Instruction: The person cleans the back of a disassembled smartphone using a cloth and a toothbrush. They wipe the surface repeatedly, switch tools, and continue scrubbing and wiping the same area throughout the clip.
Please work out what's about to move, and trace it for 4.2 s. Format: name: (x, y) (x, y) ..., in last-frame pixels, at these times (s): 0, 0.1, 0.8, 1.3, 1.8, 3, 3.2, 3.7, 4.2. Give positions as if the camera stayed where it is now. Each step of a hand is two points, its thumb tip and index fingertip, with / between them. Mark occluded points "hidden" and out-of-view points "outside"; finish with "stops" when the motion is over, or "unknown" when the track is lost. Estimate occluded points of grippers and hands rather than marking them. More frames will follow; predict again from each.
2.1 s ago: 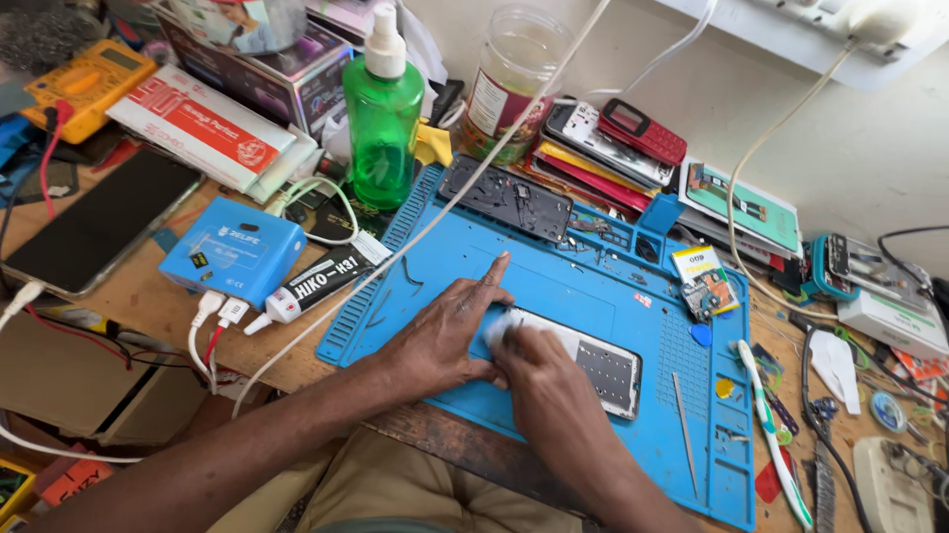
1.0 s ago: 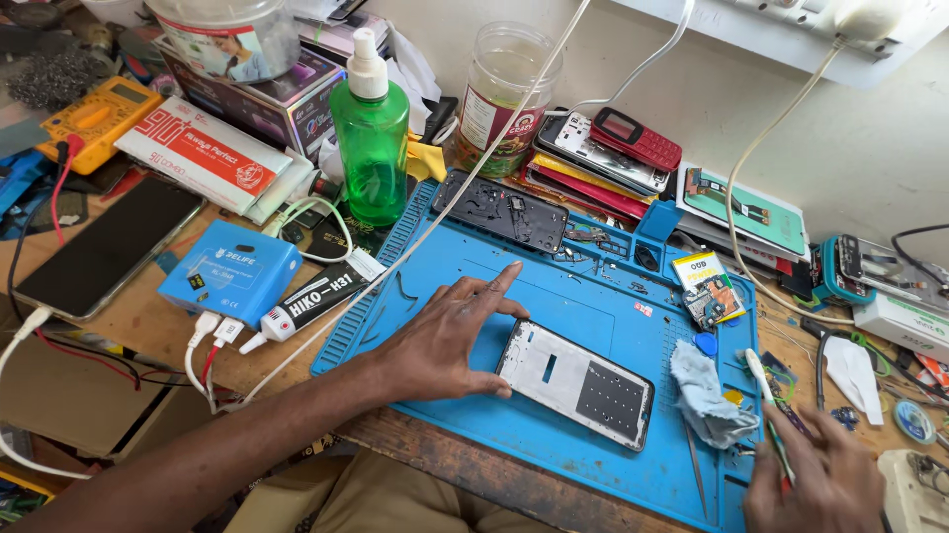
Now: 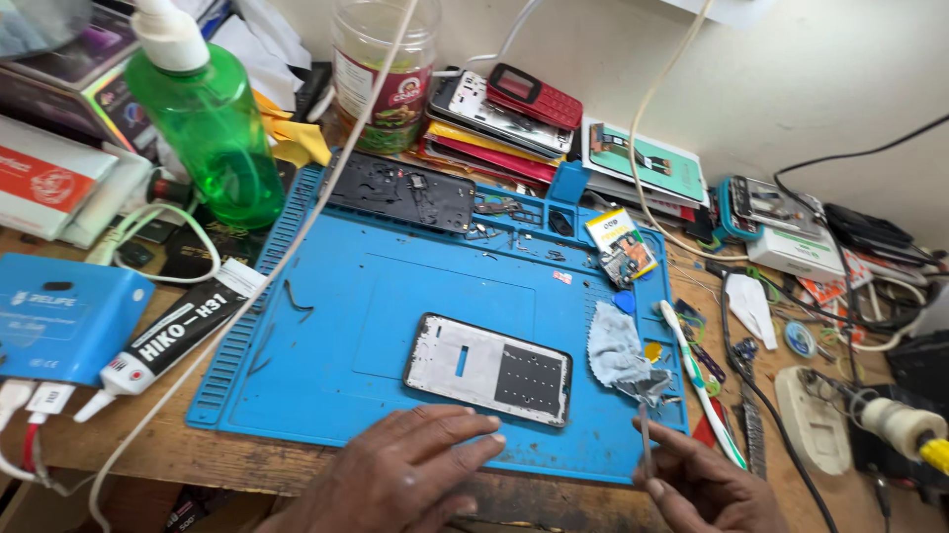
silver and black smartphone frame: (488, 369) (488, 369) (466, 369) (456, 353) (455, 344) (441, 353) stops
thin metal pry tool: (647, 444) (635, 452) (470, 361) (416, 306) hidden (336, 306) (327, 314) (308, 335) (305, 340)
left hand: (473, 506)/(491, 439) (487, 513)/(498, 453) (457, 472)/(456, 368) (457, 463)/(445, 360) (457, 467)/(445, 360) (451, 481)/(438, 359) (449, 480)/(436, 361) (446, 483)/(435, 366) (460, 478)/(436, 370)
right hand: (655, 486)/(648, 432) (617, 488)/(619, 452) (480, 345)/(468, 330) (444, 318)/(437, 302) (428, 318)/(419, 300) (427, 307)/(422, 298) (429, 309)/(427, 299) (417, 319)/(407, 307) (417, 314)/(407, 303)

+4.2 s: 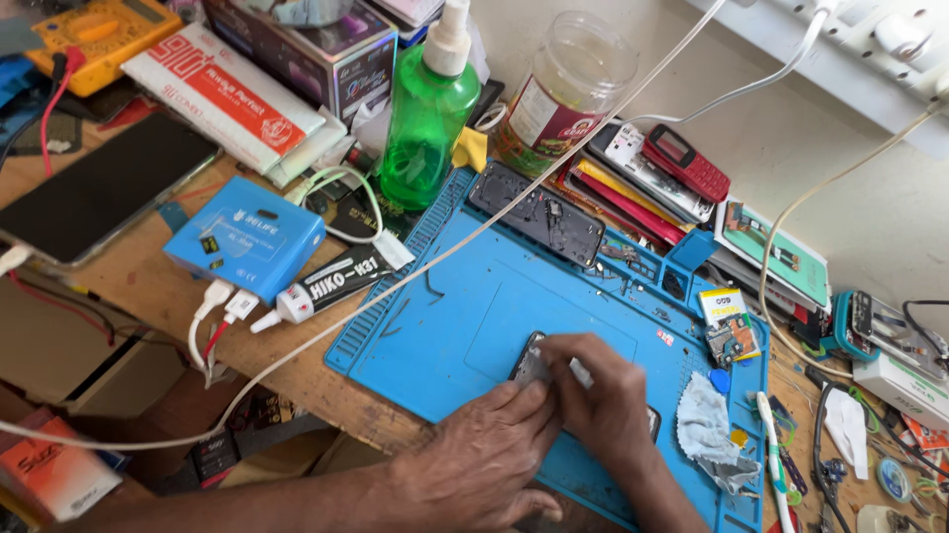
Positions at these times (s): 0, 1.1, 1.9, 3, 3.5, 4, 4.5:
silver and black smartphone frame: (578, 392) (574, 393) (587, 397) (591, 392) (597, 394) (599, 390) (603, 405)
thin metal pry tool: (578, 370) (610, 350) (700, 401) (740, 424) (738, 420) (737, 411) (738, 432)
left hand: (557, 517)/(552, 403) outside/(567, 415) outside/(571, 415) outside/(577, 414) outside/(583, 416) (583, 527)/(588, 413) (588, 448)/(610, 404)
right hand: (551, 345)/(546, 331) (570, 344)/(565, 333) (642, 384)/(637, 374) (685, 406)/(681, 397) (685, 405)/(681, 394) (697, 410)/(692, 400) (698, 421)/(693, 408)

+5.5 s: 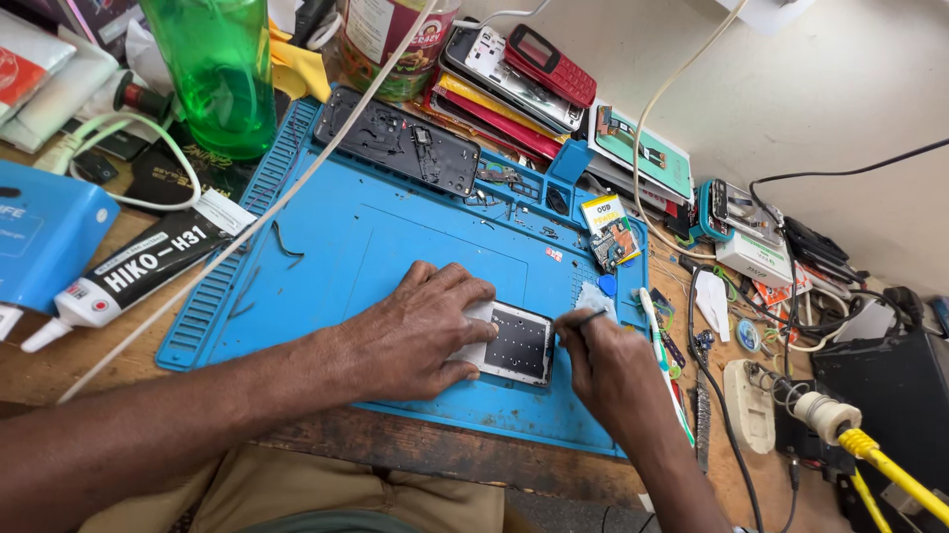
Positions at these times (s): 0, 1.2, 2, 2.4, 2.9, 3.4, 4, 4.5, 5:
silver and black smartphone frame: (477, 336) (484, 333) (497, 331) (498, 328) (497, 346) (496, 362) stops
thin metal pry tool: (583, 320) (616, 337) (629, 412) (621, 411) (620, 413) (598, 422) (579, 425) (600, 412) (601, 411)
left hand: (470, 376)/(492, 335) (474, 378)/(495, 334) (483, 376)/(504, 327) (483, 373)/(504, 324) (488, 395)/(508, 326) (498, 413)/(510, 332) stops
right hand: (562, 328)/(563, 326) (581, 341)/(573, 331) (581, 378)/(582, 357) (577, 376)/(578, 356) (581, 379)/(581, 358) (564, 380)/(565, 354) (555, 383)/(556, 349) (565, 376)/(564, 349) (568, 375)/(568, 351)

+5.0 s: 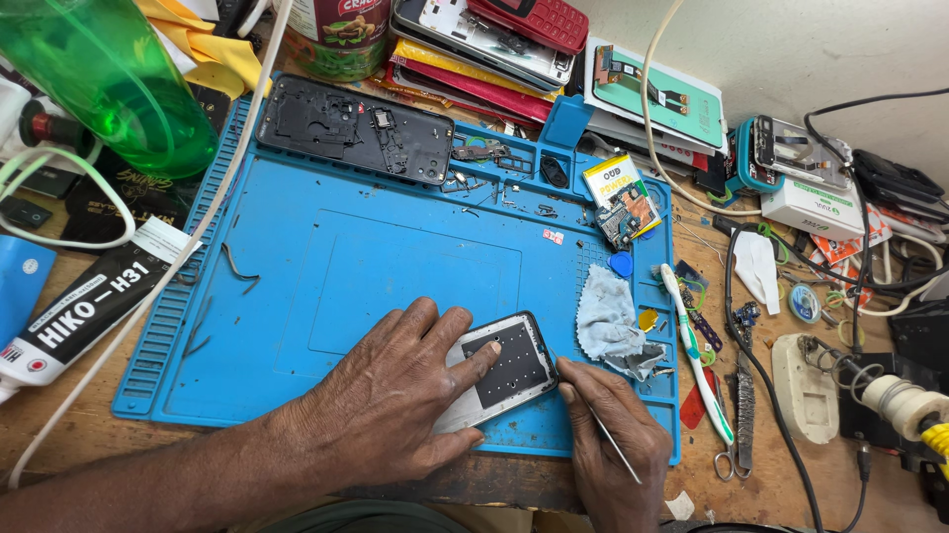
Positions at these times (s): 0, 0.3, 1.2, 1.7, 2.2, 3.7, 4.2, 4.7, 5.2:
silver and black smartphone frame: (474, 382) (484, 384) (442, 398) (440, 387) (440, 385) (433, 389) (432, 390) (362, 333) (392, 317)
thin metal pry tool: (607, 434) (632, 450) (638, 412) (612, 379) (608, 368) (573, 385) (582, 385) (632, 325) (599, 378)
left hand: (471, 447)/(490, 350) (481, 448)/(502, 331) (473, 325)/(487, 315) (472, 314)/(486, 310) (469, 311)/(483, 306) (474, 314)/(483, 310) (474, 314)/(483, 309) (435, 283)/(450, 247) (440, 359)/(442, 248)
right hand: (567, 391)/(565, 363) (589, 393)/(592, 358) (549, 344)/(543, 315) (532, 337)/(532, 313) (531, 335)/(529, 311) (508, 346)/(503, 312) (518, 344)/(515, 311) (571, 309)/(563, 293) (600, 376)/(617, 346)

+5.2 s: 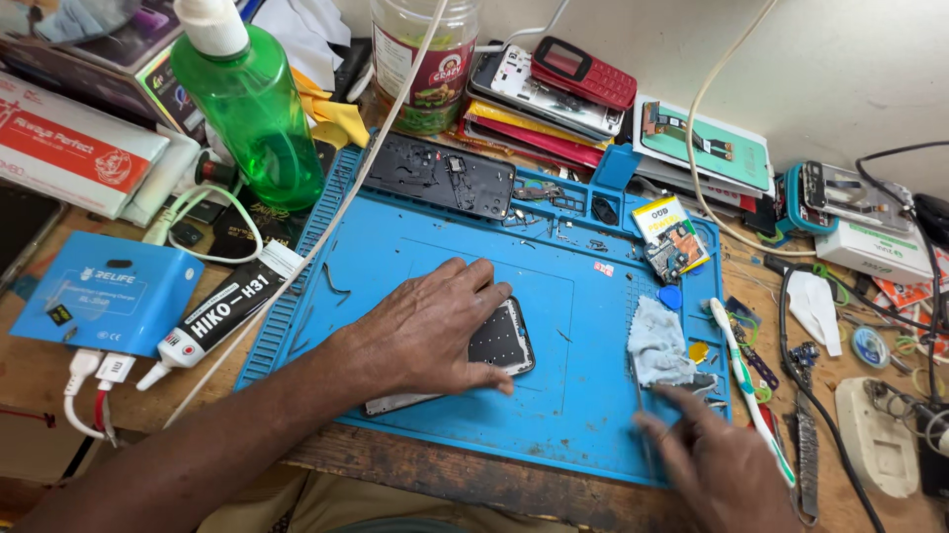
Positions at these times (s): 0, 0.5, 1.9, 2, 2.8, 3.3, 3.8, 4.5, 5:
silver and black smartphone frame: (449, 358) (415, 359) (429, 354) (428, 356) (427, 360) (425, 362) (430, 351) (425, 352) (419, 330)
thin metal pry tool: (642, 417) (608, 406) stops
white and green toothbrush: (749, 389) (749, 389) (546, 418) (544, 420) (548, 431) (544, 432) (587, 410) (540, 400) (676, 391)
left hand: (493, 397)/(492, 298) (459, 424)/(480, 309) (457, 400)/(446, 363) (456, 398)/(444, 364) (462, 399)/(454, 356) (462, 397)/(451, 359) (460, 393)/(465, 355) (458, 397)/(467, 352) (482, 370)/(509, 328)
right hand: (646, 421)/(662, 392) (773, 397)/(770, 378) (557, 426)/(530, 358) (553, 424)/(526, 355) (553, 423)/(528, 354) (543, 414)/(525, 367) (581, 417)/(565, 351) (549, 407)/(521, 345) (634, 389)/(631, 340)

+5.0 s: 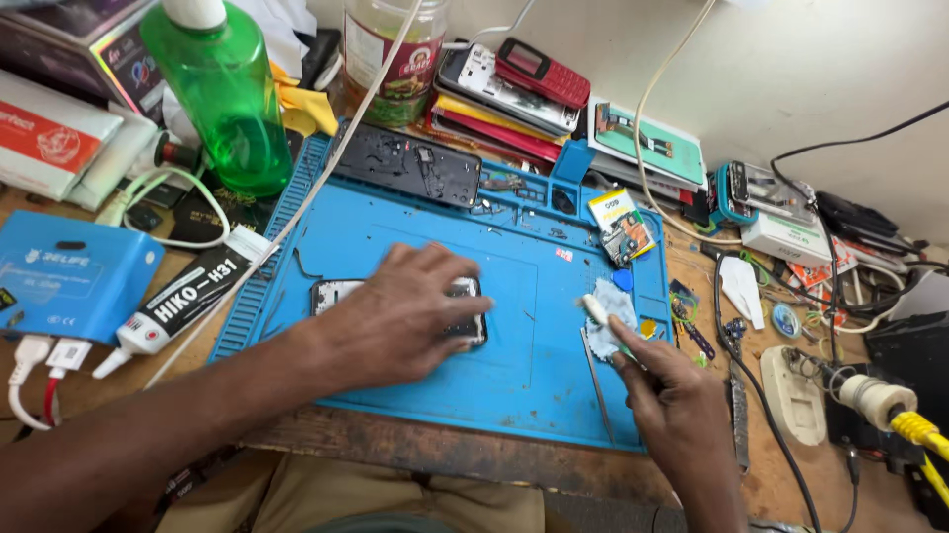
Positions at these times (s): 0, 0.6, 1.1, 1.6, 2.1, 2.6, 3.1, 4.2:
white and green toothbrush: (641, 363) (612, 367) (600, 365) (614, 364) (604, 364) (592, 363) (603, 353) (616, 378)
left hand: (461, 350)/(487, 309) (493, 341)/(487, 308) (484, 333)/(511, 301) (483, 334)/(497, 304) (486, 337)/(497, 302) (489, 338)/(494, 304) (490, 336)/(492, 303) (493, 332)/(531, 316)
right hand: (602, 365)/(599, 319) (588, 369)/(558, 324) (580, 367)/(555, 318) (584, 361)/(552, 321) (582, 362)/(549, 323) (582, 358)/(550, 320) (581, 355)/(548, 319) (593, 376)/(581, 341)

